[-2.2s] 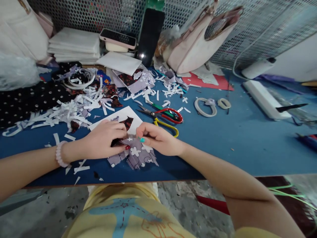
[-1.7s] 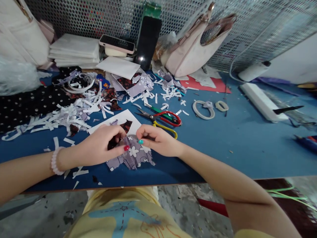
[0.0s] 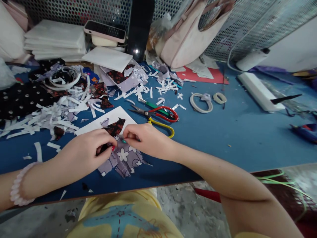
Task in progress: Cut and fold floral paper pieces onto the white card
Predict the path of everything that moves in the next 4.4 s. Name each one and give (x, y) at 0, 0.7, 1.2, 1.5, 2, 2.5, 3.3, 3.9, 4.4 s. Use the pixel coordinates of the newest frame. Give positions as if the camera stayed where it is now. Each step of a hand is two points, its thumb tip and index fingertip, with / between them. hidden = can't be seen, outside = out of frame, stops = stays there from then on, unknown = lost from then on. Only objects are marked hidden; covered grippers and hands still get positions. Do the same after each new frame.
purple floral paper piece: (125, 156) (126, 156) (126, 156) (126, 156) (125, 156) (124, 155) (124, 156) (121, 151) (120, 152)
right hand: (128, 140)/(126, 142) (129, 139)/(128, 141) (129, 138)/(129, 140) (129, 139)/(129, 140) (130, 140)/(128, 141) (121, 135)/(120, 139) (120, 132)/(119, 138) (119, 167)/(122, 168) (121, 162)/(128, 167)

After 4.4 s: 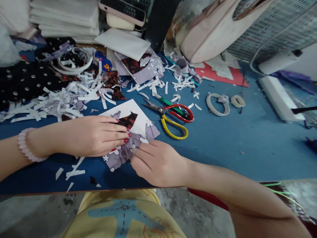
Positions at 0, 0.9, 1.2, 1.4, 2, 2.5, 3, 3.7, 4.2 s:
purple floral paper piece: (131, 148) (136, 157) (138, 157) (139, 155) (139, 151) (137, 156) (136, 156) (135, 158) (136, 159)
left hand: (116, 148)/(126, 150) (117, 159)/(127, 154) (116, 161)/(126, 156) (115, 161)/(125, 157) (115, 161)/(127, 156) (115, 162)/(127, 155) (114, 162)/(128, 157) (113, 170)/(129, 165) (114, 169)/(130, 165)
right hand: (133, 159)/(139, 165) (148, 149)/(156, 152) (153, 152)/(159, 158) (155, 149)/(162, 155) (139, 169)/(138, 167) (135, 176)/(137, 175) (133, 182)/(131, 175) (145, 164)/(145, 163) (152, 161)/(149, 159)

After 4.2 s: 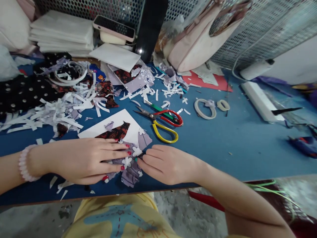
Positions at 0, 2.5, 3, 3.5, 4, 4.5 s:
red and yellow scissors: (161, 122) (159, 123) (180, 106) (173, 106) (182, 107) (182, 107)
green craft knife: (163, 112) (163, 112) (163, 112) (161, 111) (168, 111) (152, 144)
left hand: (107, 174)/(123, 170) (115, 182)/(126, 171) unknown
right hand: (144, 165)/(141, 164) (162, 128)/(156, 121) (179, 111)/(179, 102) (167, 115)/(168, 114) (168, 116)/(167, 113) (140, 148)/(132, 145)

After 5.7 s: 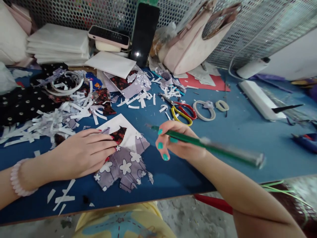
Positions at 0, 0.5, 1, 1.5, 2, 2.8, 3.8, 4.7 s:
green craft knife: (206, 144) (171, 168) (171, 167) (175, 167) (162, 171) (163, 172) (156, 166) (141, 130)
left hand: (108, 158)/(115, 153) (104, 154)/(116, 147) (104, 156)/(116, 152) (105, 155)/(115, 151) (106, 155)/(116, 148) (107, 155)/(116, 148) (107, 156)/(116, 149) (107, 160)/(118, 133)
right hand: (170, 140)/(158, 136) (149, 163)/(151, 173) (143, 159)/(159, 171) (146, 161)/(167, 168) (141, 164)/(149, 175) (143, 162)/(162, 169) (135, 161)/(152, 171) (130, 142)/(128, 145)

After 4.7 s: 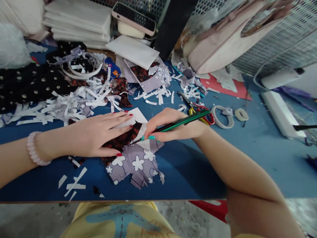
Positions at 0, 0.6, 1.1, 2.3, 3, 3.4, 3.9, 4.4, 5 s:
purple floral paper piece: (139, 165) (139, 165) (139, 165) (139, 165) (139, 165) (139, 165) (139, 165) (141, 162) (142, 151)
green craft knife: (173, 126) (180, 115) (171, 122) (169, 125) (184, 121) (172, 133) (168, 129) (183, 143) (163, 172)
left hand: (120, 152)/(134, 126) (119, 151)/(133, 129) (119, 149)/(132, 127) (119, 154)/(133, 128) (119, 153)/(133, 128) (121, 154)/(133, 127) (122, 154)/(133, 127) (118, 174)/(133, 128) (125, 166)/(128, 123)
right hand: (149, 138)/(146, 140) (151, 129)/(156, 134) (147, 136)/(146, 140) (143, 140)/(141, 143) (153, 134)/(152, 140) (148, 145)/(143, 151) (146, 141)/(142, 143) (156, 149)/(150, 153) (148, 156)/(149, 163)

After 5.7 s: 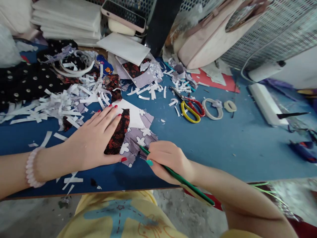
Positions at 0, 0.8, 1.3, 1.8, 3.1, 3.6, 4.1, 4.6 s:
green craft knife: (172, 172) (189, 183) (172, 169) (171, 170) (173, 157) (194, 157) (168, 161) (170, 160)
right hand: (151, 159)/(153, 170) (159, 167)/(168, 183) (153, 160)/(153, 170) (148, 158)/(152, 171) (148, 150)/(158, 161) (158, 152)/(173, 163) (146, 152)/(151, 164) (149, 150)/(153, 163)

